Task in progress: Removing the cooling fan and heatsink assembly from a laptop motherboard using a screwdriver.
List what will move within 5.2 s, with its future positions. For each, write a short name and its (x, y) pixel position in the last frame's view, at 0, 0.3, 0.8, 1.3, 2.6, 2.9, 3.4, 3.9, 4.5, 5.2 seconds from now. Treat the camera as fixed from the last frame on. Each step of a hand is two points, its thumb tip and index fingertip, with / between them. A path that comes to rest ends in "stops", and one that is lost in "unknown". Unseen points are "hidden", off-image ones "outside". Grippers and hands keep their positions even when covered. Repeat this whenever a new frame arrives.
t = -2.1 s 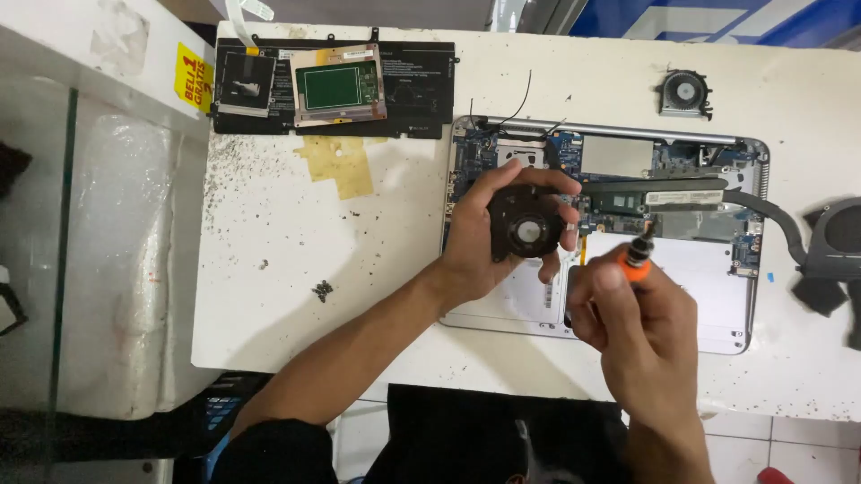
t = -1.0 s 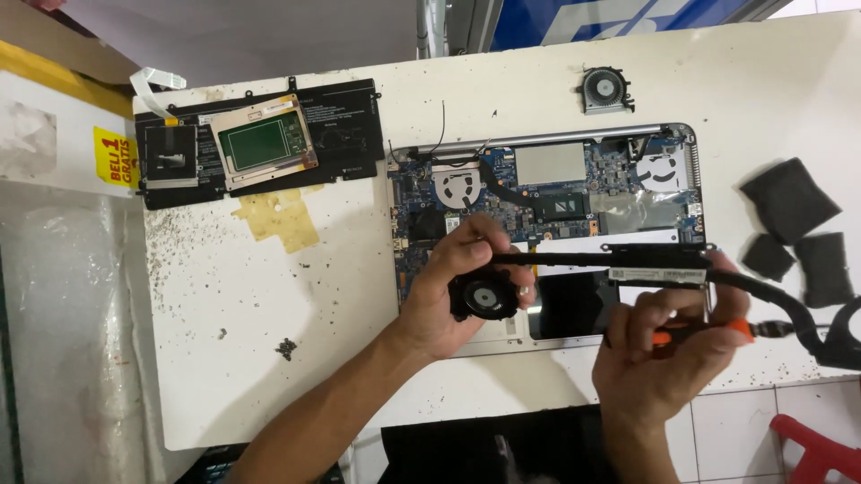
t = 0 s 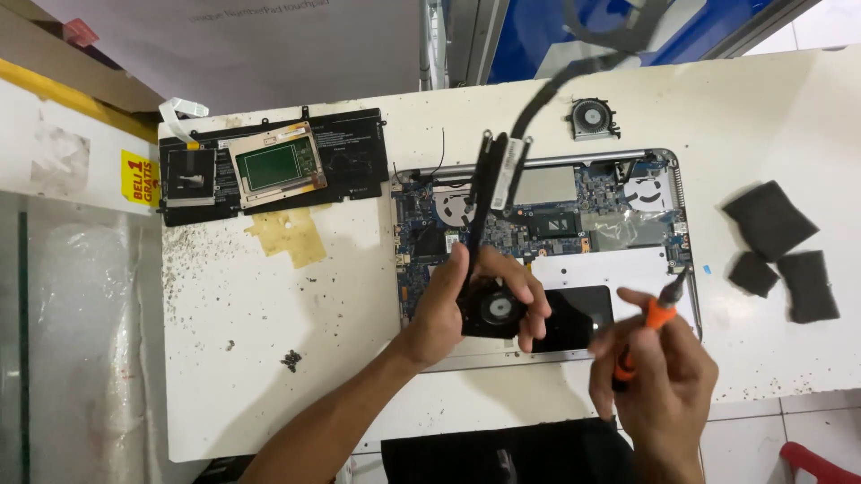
black heatsink and cooling fan assembly: (500, 172) (475, 186) (436, 201) (439, 212) (416, 218) (436, 228) (427, 223) (430, 224) (418, 221) (420, 228)
orange and black screwdriver: (646, 331) (561, 390) (544, 375) (539, 371) (543, 370) (543, 370) (539, 365) stops
left hand: (461, 247)/(527, 300) (449, 271)/(519, 299) (426, 288)/(501, 319) (422, 293)/(496, 319) (459, 303)/(463, 313) (463, 301)/(464, 320) (417, 304)/(456, 325) (417, 301)/(456, 326) (412, 298)/(452, 324) (411, 306)/(451, 326)
right hand: (640, 327)/(620, 295) (551, 388)/(548, 366) (529, 376)/(537, 355) (526, 373)/(534, 353) (526, 380)/(538, 364) (529, 380)/(539, 359) (521, 373)/(541, 351) (522, 375)/(542, 353) (525, 375)/(546, 357) (537, 361)/(528, 373)

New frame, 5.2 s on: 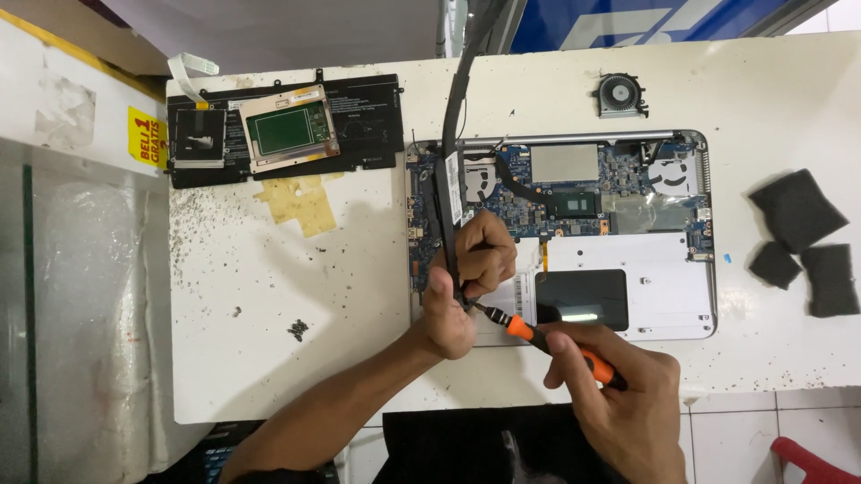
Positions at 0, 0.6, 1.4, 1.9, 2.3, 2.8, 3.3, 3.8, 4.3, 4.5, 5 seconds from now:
black heatsink and cooling fan assembly: (445, 191) (448, 196) (464, 200) (467, 200) (461, 195) (472, 197) (471, 196) (454, 190) (435, 177) (436, 169) (455, 152)
orange and black screwdriver: (552, 343) (553, 345) (555, 347) (557, 345) (553, 343) (556, 347) (556, 345) (555, 345) (558, 341) (558, 340) (584, 343)
left hand: (436, 270)/(471, 297) (437, 279)/(472, 304) (442, 278)/(476, 303) (444, 278)/(478, 303) (439, 276)/(477, 301) (444, 276)/(481, 304) (441, 276)/(479, 304) (436, 272)/(475, 298) (427, 260)/(473, 295) (429, 257)/(474, 292) (481, 267)/(482, 290)
right hand: (557, 337)/(545, 349) (540, 355)/(570, 298) (534, 354)/(566, 327) (534, 357)/(568, 300) (559, 338)/(558, 301) (535, 357)/(570, 324) (553, 341)/(551, 309) (533, 358)/(564, 321) (558, 337)/(558, 326) (556, 336)/(553, 326) (631, 335)/(585, 312)

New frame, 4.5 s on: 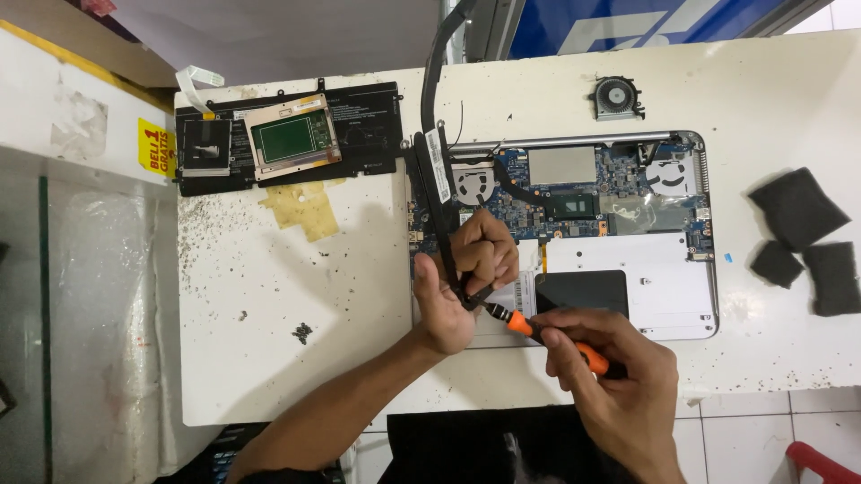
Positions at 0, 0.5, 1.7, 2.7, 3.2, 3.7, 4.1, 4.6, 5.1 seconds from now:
black heatsink and cooling fan assembly: (429, 172) (446, 155) (664, 301) (642, 288) (628, 265) (631, 265) (631, 268) (627, 263) (626, 259)
orange and black screwdriver: (553, 337) (578, 340) (674, 369) (606, 390) (604, 379) stops
left hand: (422, 257)/(469, 291) (472, 265)/(476, 288) (558, 319)/(613, 307) (518, 323)/(582, 305) (544, 345)/(567, 290) (523, 317)/(567, 288) (523, 318)/(567, 290) (527, 320)/(570, 290) (533, 318)/(568, 283)
right hand: (551, 334)/(549, 324) (624, 331)/(579, 310) (730, 297)/(677, 280) (590, 390)/(616, 371) (591, 374)/(612, 365) (597, 375)/(608, 365) stops

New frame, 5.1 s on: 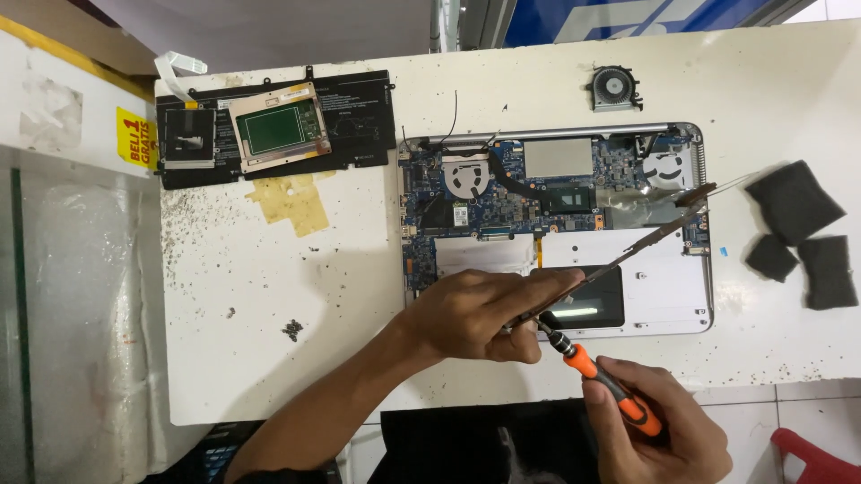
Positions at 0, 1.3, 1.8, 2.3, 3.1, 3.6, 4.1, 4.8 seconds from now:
black heatsink and cooling fan assembly: (627, 255) (618, 240) (618, 234) stops
orange and black screwdriver: (601, 378) (599, 377) (598, 377) (592, 375) (583, 364) (586, 369) (600, 373) (597, 371)
left hand: (529, 315)/(566, 280) (538, 312)/(560, 273) (518, 301)/(561, 268) (523, 305)/(555, 267) (546, 321)/(554, 260) (550, 327)/(557, 263) (547, 322)/(557, 266) (534, 308)/(554, 263)
right hand: (590, 376)/(603, 364) (576, 377)/(606, 359) (609, 372)/(618, 352) (596, 375)/(643, 373) (598, 368)/(570, 352) (599, 358)/(574, 382) (575, 371)/(618, 365) (582, 361)/(629, 347)

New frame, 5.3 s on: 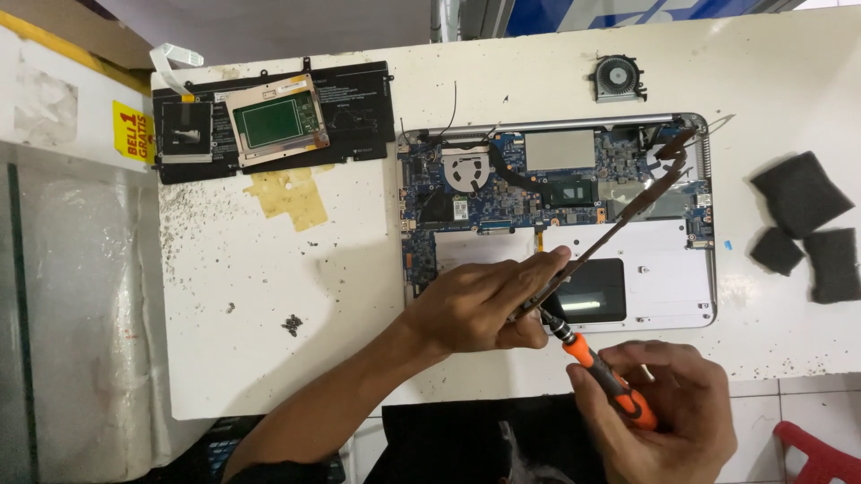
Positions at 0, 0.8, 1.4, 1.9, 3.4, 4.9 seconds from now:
right hand: (573, 365)/(634, 355) (572, 367)/(640, 352) (617, 346)/(628, 335) (589, 360)/(623, 347) (569, 362)/(603, 354) (600, 363)/(625, 347)

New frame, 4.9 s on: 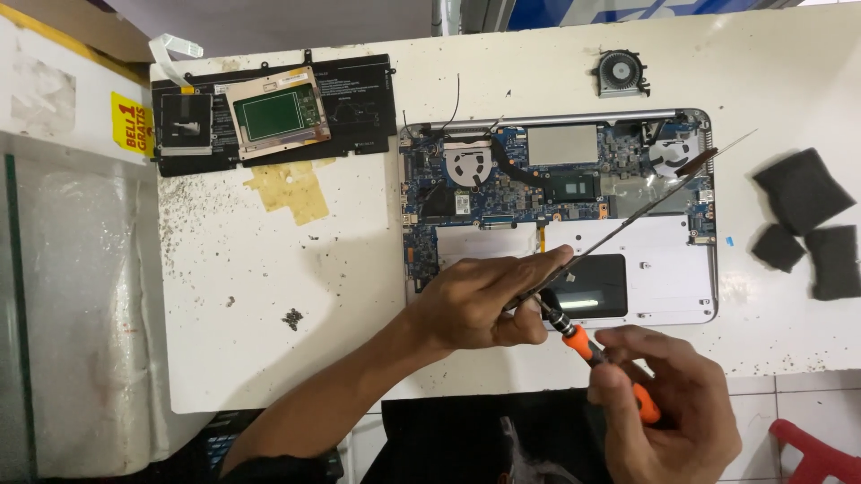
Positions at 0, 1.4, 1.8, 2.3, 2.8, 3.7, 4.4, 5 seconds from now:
black heatsink and cooling fan assembly: (627, 222) (637, 228) (637, 225) (636, 219) (632, 216) (648, 231) (642, 230) (636, 217)
orange and black screwdriver: (599, 360) (617, 354) (605, 356) (598, 356) (599, 361) (592, 351) (592, 355) (590, 361)
left hand: (539, 298)/(557, 255) (544, 297)/(577, 257) (537, 292)/(568, 254) (532, 290)/(563, 251) (534, 293)/(564, 253) (530, 285)/(576, 262) (526, 286)/(574, 262) (530, 294)/(566, 259)
right hand: (606, 356)/(632, 340) (595, 353)/(625, 357) (617, 347)/(619, 337) (570, 341)/(603, 343) (598, 354)/(603, 341) (586, 345)/(586, 324) (592, 351)/(584, 330) (616, 372)/(578, 343)

